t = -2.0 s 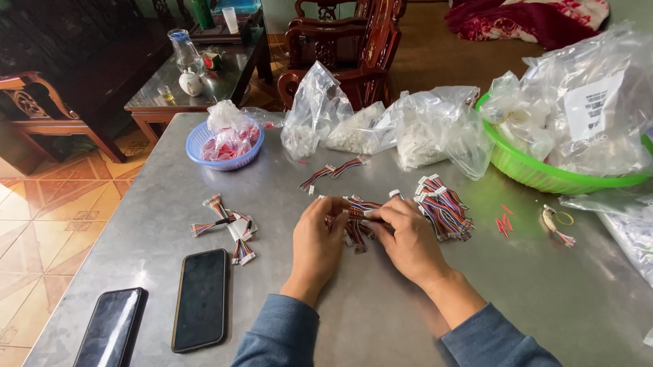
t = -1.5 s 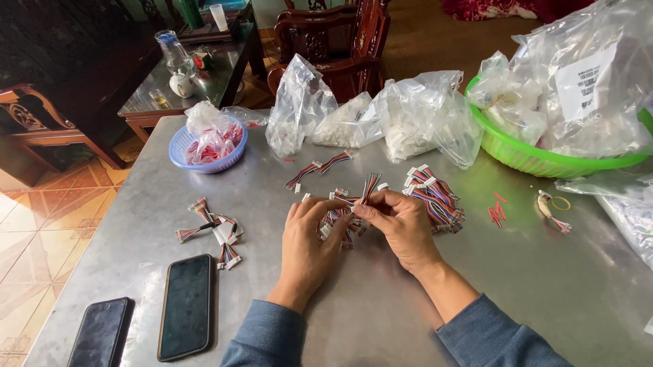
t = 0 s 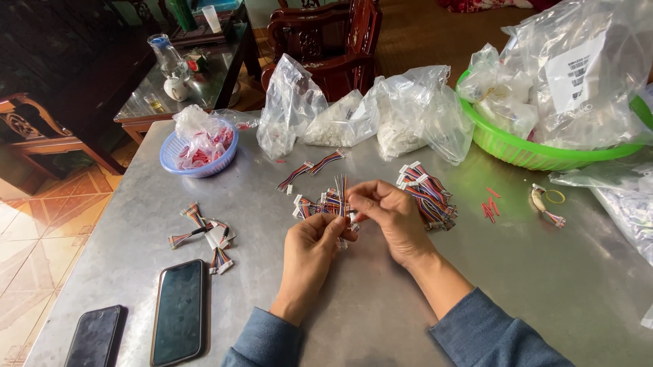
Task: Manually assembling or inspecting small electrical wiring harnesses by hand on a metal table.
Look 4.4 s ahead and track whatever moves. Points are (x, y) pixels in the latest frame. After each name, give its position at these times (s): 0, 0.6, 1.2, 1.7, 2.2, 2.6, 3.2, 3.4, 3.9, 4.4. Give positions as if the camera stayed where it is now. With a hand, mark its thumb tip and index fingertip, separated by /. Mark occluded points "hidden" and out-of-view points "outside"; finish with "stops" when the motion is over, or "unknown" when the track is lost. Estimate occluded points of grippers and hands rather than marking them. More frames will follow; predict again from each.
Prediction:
multicolored wire harness: (343, 204) (369, 194) (363, 193) (356, 195) (353, 201) (351, 202) stops
left hand: (342, 218)/(349, 233) (348, 229)/(348, 223) (336, 214)/(334, 209) (326, 201)/(330, 194) (326, 204)/(329, 190) (331, 206)/(333, 192) (333, 203)/(334, 200) (334, 205)/(335, 199) (332, 211)/(333, 194) (333, 213)/(335, 196)
right hand: (353, 199)/(350, 195) (358, 190)/(358, 190) (348, 202)/(354, 202) (340, 207)/(345, 202) (338, 211)/(341, 208) (338, 212)/(341, 209) (335, 214)/(337, 207) (340, 208)/(344, 205) (347, 210)/(353, 211) (340, 212)/(346, 213)

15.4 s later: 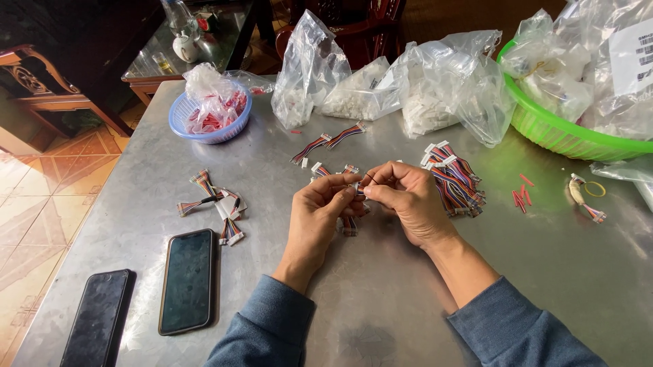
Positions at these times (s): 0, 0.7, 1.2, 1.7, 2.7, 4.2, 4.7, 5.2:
multicolored wire harness: (364, 190) (363, 189) (367, 189) (366, 190) (413, 183) hidden hidden hidden
multicolored wire harness: hidden hidden hidden hidden hidden (383, 168) (373, 170) (368, 170)
small white connector housing: (356, 188) (358, 186) (356, 185) (359, 187) (397, 167) hidden hidden hidden
left hand: (354, 189)/(359, 176) (352, 187)/(355, 179) (354, 188)/(357, 175) (353, 189)/(359, 178) (324, 195)/(333, 182) (379, 199)/(364, 182) (367, 194)/(371, 192) (363, 195)/(366, 195)
right hand: (366, 190)/(372, 191) (362, 190)/(367, 189) (370, 187)/(375, 187) (368, 190)/(373, 191) (401, 179)/(400, 175) (371, 181)/(373, 185) (354, 188)/(358, 190) (361, 182)/(364, 192)

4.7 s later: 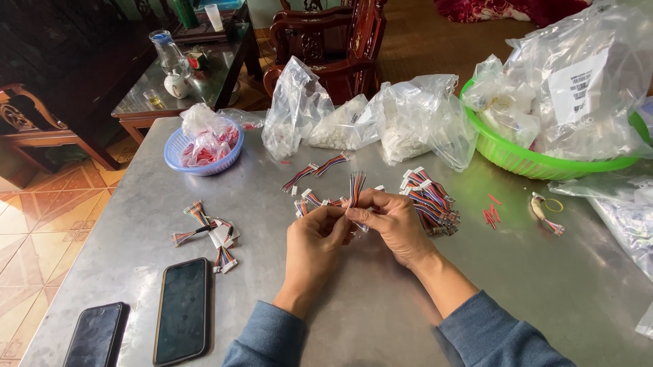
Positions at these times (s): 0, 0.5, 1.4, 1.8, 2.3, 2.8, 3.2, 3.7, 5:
multicolored wire harness: (355, 196) (351, 196) (353, 199) (358, 196) (375, 194) (369, 196) (367, 196) (364, 201) (361, 203)
left hand: (351, 218)/(354, 216) (348, 219)/(350, 219) (352, 218)/(357, 221) (348, 211)/(358, 218) (351, 236)/(351, 228) (345, 222)/(343, 213) (340, 208)/(340, 203) (343, 210)/(344, 204) (336, 209)/(339, 193)
right hand: (339, 213)/(342, 215) (345, 207)/(348, 216) (373, 180)/(369, 197) (347, 199)/(348, 198) (364, 196)/(367, 196) (358, 204)/(361, 201) (356, 205)/(361, 202) (349, 210)/(355, 207) (346, 211)/(352, 212)

